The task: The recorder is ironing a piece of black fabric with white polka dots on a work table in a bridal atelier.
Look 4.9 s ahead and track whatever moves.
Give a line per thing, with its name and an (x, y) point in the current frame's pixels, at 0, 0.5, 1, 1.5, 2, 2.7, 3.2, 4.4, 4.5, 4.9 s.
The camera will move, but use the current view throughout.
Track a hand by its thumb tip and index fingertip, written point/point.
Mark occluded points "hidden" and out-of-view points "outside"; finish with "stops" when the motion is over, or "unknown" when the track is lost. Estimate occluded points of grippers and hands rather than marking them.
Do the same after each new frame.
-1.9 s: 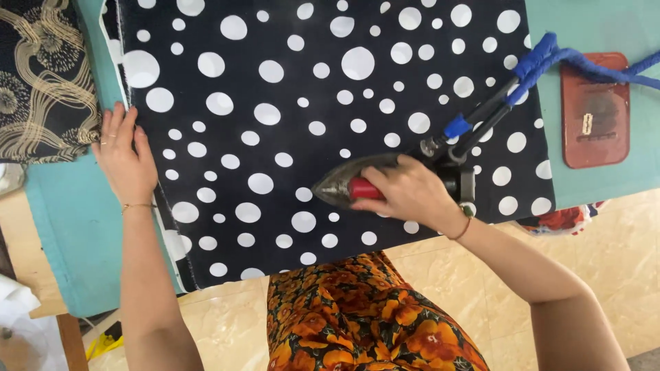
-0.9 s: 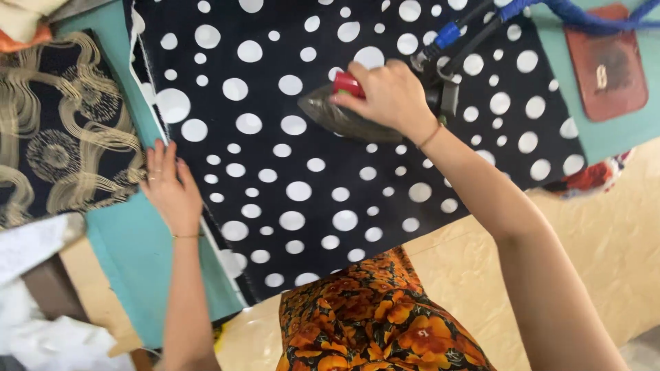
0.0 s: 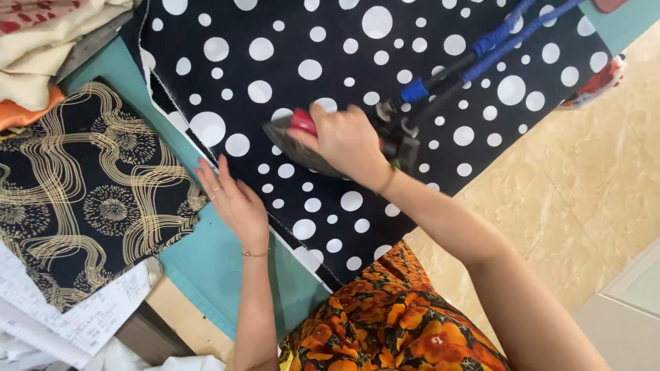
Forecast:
steam iron with red handle: (332, 142) (309, 108) (309, 96) (295, 60) (315, 117) (254, 95) (245, 108) (262, 118) (286, 136) (324, 169)
black fabric with gold swirls: (91, 191) (91, 191) (91, 191) (91, 191) (74, 198) (72, 200) (74, 205) (83, 194) (86, 194) (92, 181)
left hand: (239, 179)/(222, 157) (152, 81)/(148, 74) (141, 55)/(126, 40) (139, 62)/(111, 41) (140, 145)/(130, 131) (121, 150)/(114, 131) (121, 152)/(112, 135) (123, 149)/(116, 132) (125, 148)/(118, 131) (139, 135)/(130, 119)
right hand: (290, 136)/(322, 124) (262, 89)/(299, 85) (266, 83)/(302, 78) (252, 36)/(286, 28) (276, 111)/(307, 99) (198, 77)/(234, 66) (190, 101)/(224, 83) (215, 124)/(240, 91) (242, 150)/(266, 116) (289, 188)/(312, 159)

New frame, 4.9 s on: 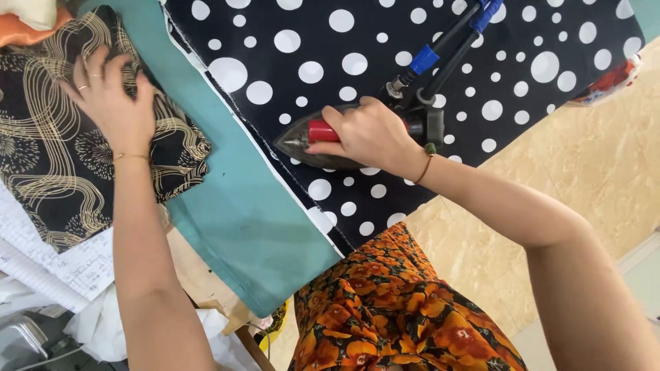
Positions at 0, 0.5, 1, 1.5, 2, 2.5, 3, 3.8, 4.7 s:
steam iron with red handle: (351, 136) (345, 148) (401, 195) (368, 104) (379, 93) (451, 164) (410, 55) outside outside
black fabric with gold swirls: (88, 134) (95, 139) stops
left hand: (142, 86)/(132, 67) (177, 81)/(147, 56) (175, 85)/(150, 68) (181, 84)/(156, 67) (275, 143)/(252, 125) (361, 162)/(339, 146) (367, 170)/(343, 153) (377, 175)/(353, 155) (376, 163)/(344, 153)
right hand: (310, 155)/(337, 124) (304, 169)/(328, 138) (372, 235)/(393, 204) (327, 125)/(357, 94) (332, 115)/(363, 83) (411, 198)/(435, 165) (367, 62)/(398, 26) outside (317, 2)/outside

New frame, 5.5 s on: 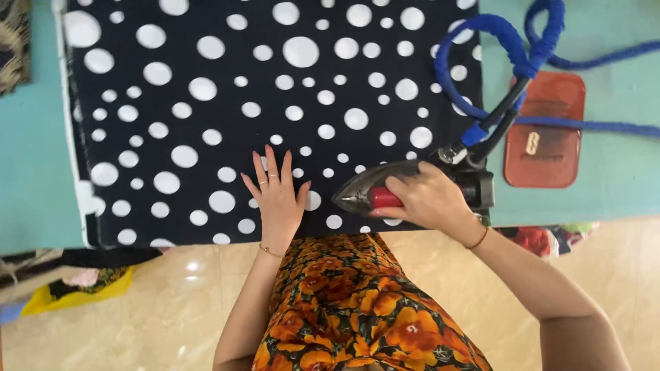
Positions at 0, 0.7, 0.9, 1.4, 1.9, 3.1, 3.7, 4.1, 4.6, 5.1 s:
steam iron with red handle: (407, 192) (412, 59) (392, 43) (349, 23) (307, 3) (359, 110) (427, 163) (445, 118) (433, 86) (409, 62)
left hand: (310, 183)/(290, 154) (325, 191)/(310, 161) (325, 190)/(309, 160) (322, 189)/(306, 160) (320, 187)/(304, 158) (371, 238)/(376, 214) (361, 234)/(368, 213) (345, 209)/(350, 191) (345, 203)/(347, 186) (352, 195)/(351, 177)
right hand: (375, 211)/(401, 188) (380, 45)/(413, 32) (362, 21)/(391, 6) unknown

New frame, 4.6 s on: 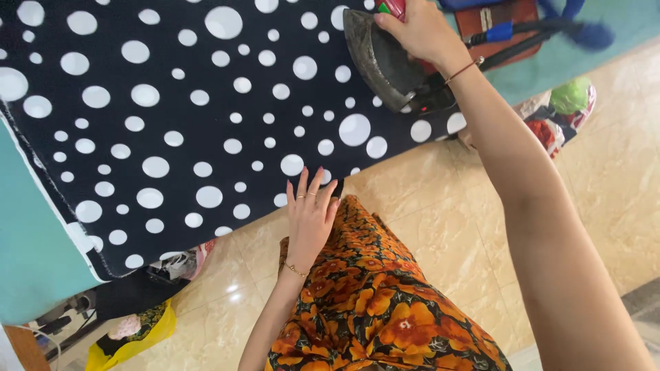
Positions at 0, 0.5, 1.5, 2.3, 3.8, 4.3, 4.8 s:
steam iron with red handle: (394, 60) (366, 40) (374, 20) (304, 37) (403, 76) (384, 136) (281, 93)
left hand: (337, 199)/(335, 181) (341, 189)/(336, 171) (343, 189)/(338, 172) (342, 194)/(338, 176) (340, 198)/(337, 177) (314, 196)/(306, 172) (179, 216)/(142, 207)
right hand: (378, 14)/outside outside outside outside (393, 28)/(418, 32) (359, 118)/(387, 108) (241, 73)/(272, 56)

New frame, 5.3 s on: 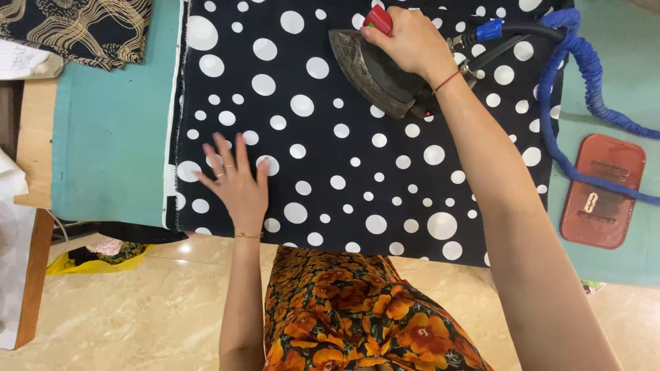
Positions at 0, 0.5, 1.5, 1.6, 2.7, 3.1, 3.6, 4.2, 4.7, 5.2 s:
steam iron with red handle: (388, 70) (378, 62) (309, 67) (315, 67) (462, 81) (460, 82) (394, 63) (419, 74) (516, 91) (542, 103)
left hand: (259, 158)/(230, 138) (229, 166)/(201, 148) (230, 162)/(204, 147) (244, 160)/(216, 144) (356, 175)/(342, 148) stops
right hand: (363, 32)/(389, 30) (352, 28)/(378, 23) (273, 30)/(306, 27) (280, 25)/(313, 27) (463, 31)/(482, 41) (458, 34)/(481, 44) (384, 17)/(405, 12) (417, 25)/(436, 25) (536, 39)/(555, 46) (567, 61)/(564, 81)

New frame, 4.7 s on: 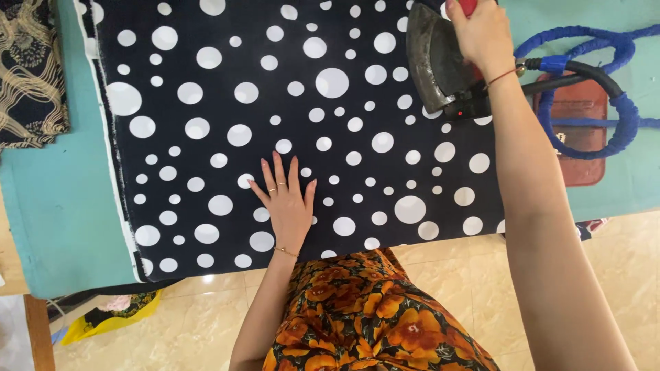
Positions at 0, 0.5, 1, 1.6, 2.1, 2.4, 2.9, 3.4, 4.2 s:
steam iron with red handle: (448, 58) (477, 63) (469, 150) (471, 179) (423, 179) (353, 159) (296, 77) (284, 70) (292, 40)
left hand: (314, 181)/(295, 160) (315, 181)/(296, 159) (314, 180)/(293, 159) (316, 178)/(295, 156) (250, 168)/(220, 147) (186, 172)/(153, 159) (152, 185)/(119, 177) (140, 186)/(112, 178) (141, 183)/(111, 174)
right hand: (448, 4)/(472, 4) (487, 16)/(492, 35) (450, 134)/(471, 126) (450, 172)/(474, 161) (395, 184)/(412, 159) (321, 166)/(340, 142) (255, 60)/(287, 49) (242, 49)/(273, 38) (254, 7)/outside

